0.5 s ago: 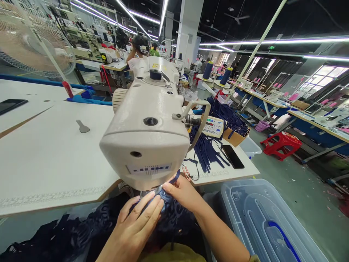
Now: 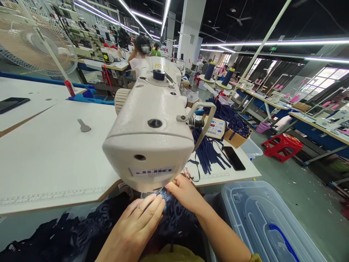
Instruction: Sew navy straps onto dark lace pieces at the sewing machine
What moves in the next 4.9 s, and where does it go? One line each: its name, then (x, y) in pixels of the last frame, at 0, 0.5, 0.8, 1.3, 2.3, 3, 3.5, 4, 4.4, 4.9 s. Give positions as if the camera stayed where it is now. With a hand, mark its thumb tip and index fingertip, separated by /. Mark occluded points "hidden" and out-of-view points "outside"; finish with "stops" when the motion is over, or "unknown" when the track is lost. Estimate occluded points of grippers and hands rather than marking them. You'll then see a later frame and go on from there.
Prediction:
dark navy lace garment: (172, 216) (172, 215) (173, 217) (174, 220) (174, 222) (174, 222) (165, 210) (148, 221) (137, 233) (161, 233)
navy strap: hidden hidden hidden hidden hidden hidden hidden hidden (195, 184) (163, 213)
left hand: (156, 217)/(166, 205) (162, 213)/(164, 198) (163, 209)/(164, 194) (165, 209)/(164, 195) (161, 211)/(163, 197) (163, 207)/(163, 194) (150, 214)/(148, 200) (92, 232)/(93, 231) (57, 233)/(60, 219) (150, 227)/(151, 216)
right hand: (165, 185)/(167, 186) (161, 178)/(156, 180) (160, 178)/(155, 180) (161, 179)/(156, 181) (162, 177)/(156, 178) (162, 175)/(157, 176) (157, 173)/(155, 173) (162, 177)/(157, 177) (231, 159)/(234, 161) (169, 213)/(163, 211)

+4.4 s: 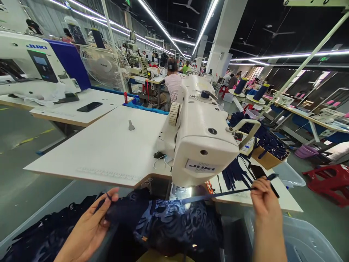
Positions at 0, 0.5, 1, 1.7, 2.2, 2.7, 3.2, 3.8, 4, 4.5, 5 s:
dark navy lace garment: (164, 222) (188, 227) (186, 232) (187, 235) (188, 230) (187, 230) (186, 231) (181, 227) (181, 225) (190, 222) (193, 217)
navy strap: (218, 194) (190, 209) (186, 215) (190, 218) (201, 211) (199, 202) (213, 222) (197, 203) (192, 199) (193, 189) (189, 189)
left hand: (116, 199)/(115, 190) (180, 218)/(179, 209) (183, 216)/(184, 213) (188, 226)/(189, 230) (185, 224)/(180, 224) (189, 220)/(183, 220) (184, 224)/(186, 225) (185, 219)/(177, 218) (184, 216)/(173, 211) (175, 221)/(188, 211) (176, 214)/(190, 205)
right hand: (262, 176)/(266, 180) (195, 211)/(190, 208) (189, 222)/(186, 221) (193, 213)/(190, 215) (195, 216)/(195, 205) (194, 224)/(191, 214) (192, 221)/(197, 226) (187, 213)/(187, 211) (187, 210)/(186, 207) (187, 198)/(189, 186) (192, 184)/(192, 183)

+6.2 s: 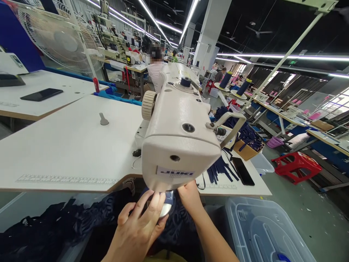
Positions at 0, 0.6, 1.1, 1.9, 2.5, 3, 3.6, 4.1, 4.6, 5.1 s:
dark navy lace garment: (176, 226) (185, 218) (179, 226) (176, 233) (169, 234) (164, 227) (172, 219) (173, 219) (171, 219) (175, 219)
navy strap: (170, 196) (170, 198) (166, 207) hidden hidden hidden hidden hidden hidden hidden
left hand: (163, 211)/(167, 195) (164, 213)/(168, 198) (146, 242)/(159, 238) (167, 230)/(161, 238) (163, 232)/(165, 217) (148, 219)/(159, 205) (155, 209)/(166, 196) (154, 210)/(166, 196) (150, 211)/(163, 196) (167, 216)/(167, 196)
right hand: (176, 178)/(173, 177) (152, 216)/(147, 211) (195, 235)/(197, 233) (173, 204)/(174, 214) (169, 211)/(167, 215) (167, 203)/(163, 198) (174, 186)/(173, 185) stops

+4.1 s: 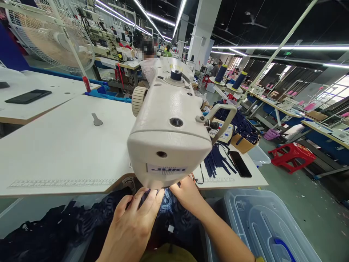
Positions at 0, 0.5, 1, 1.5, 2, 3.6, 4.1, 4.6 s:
left hand: (152, 207)/(164, 192) (147, 208)/(161, 193) (165, 212)/(165, 193) (147, 218)/(166, 199) (153, 217)/(165, 197) unknown
right hand: (172, 181)/(167, 180) (170, 182)/(166, 180) (172, 181)/(168, 181) (170, 187)/(171, 187) (172, 183)/(169, 179) (184, 193)/(186, 190) (201, 180)/(197, 179) (214, 161)/(214, 165)

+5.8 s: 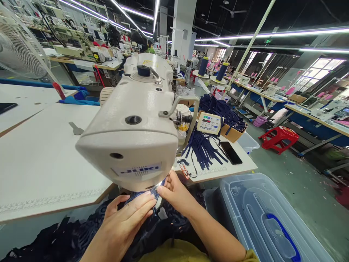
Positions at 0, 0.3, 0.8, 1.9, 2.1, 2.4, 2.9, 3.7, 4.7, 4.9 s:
dark navy lace garment: (162, 222) (160, 222) (162, 218) (169, 216) (169, 215) (170, 216) (167, 220) (171, 218) (165, 221) (161, 224)
left hand: (146, 214)/(154, 201) (146, 219)/(154, 202) (148, 213)/(156, 199) (153, 206)/(157, 192) (154, 206)/(158, 192) (155, 206)/(158, 191) (154, 209)/(154, 195) (157, 207)/(160, 193) (154, 207)/(155, 193) (154, 210)/(158, 195)
right hand: (158, 191)/(159, 176) (158, 191)/(160, 178) (160, 187)/(160, 178) (155, 175)/(151, 177) (156, 175)/(151, 176) (154, 175)/(149, 171) (155, 176)/(147, 171) (155, 174)/(152, 176) (162, 186)/(164, 195) (161, 204)/(166, 210)

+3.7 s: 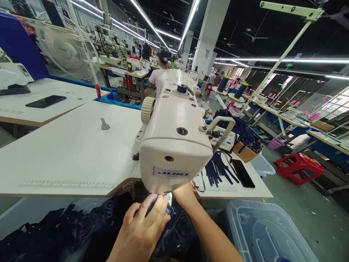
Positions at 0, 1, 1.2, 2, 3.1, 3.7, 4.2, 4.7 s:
dark navy lace garment: (179, 229) (173, 230) (169, 232) (161, 233) (173, 224) (181, 215) (179, 219) (172, 227)
left hand: (168, 213)/(172, 199) (165, 213)/(168, 198) (164, 215)/(169, 201) (154, 225)/(153, 230) (162, 215)/(170, 200) unknown
right hand: (167, 179)/(164, 181) (174, 193)/(174, 202) (171, 211)/(174, 219) (163, 207)/(164, 208) (174, 192)/(173, 191) (193, 198)/(197, 201) (200, 195)/(199, 191) (173, 200)/(171, 191)

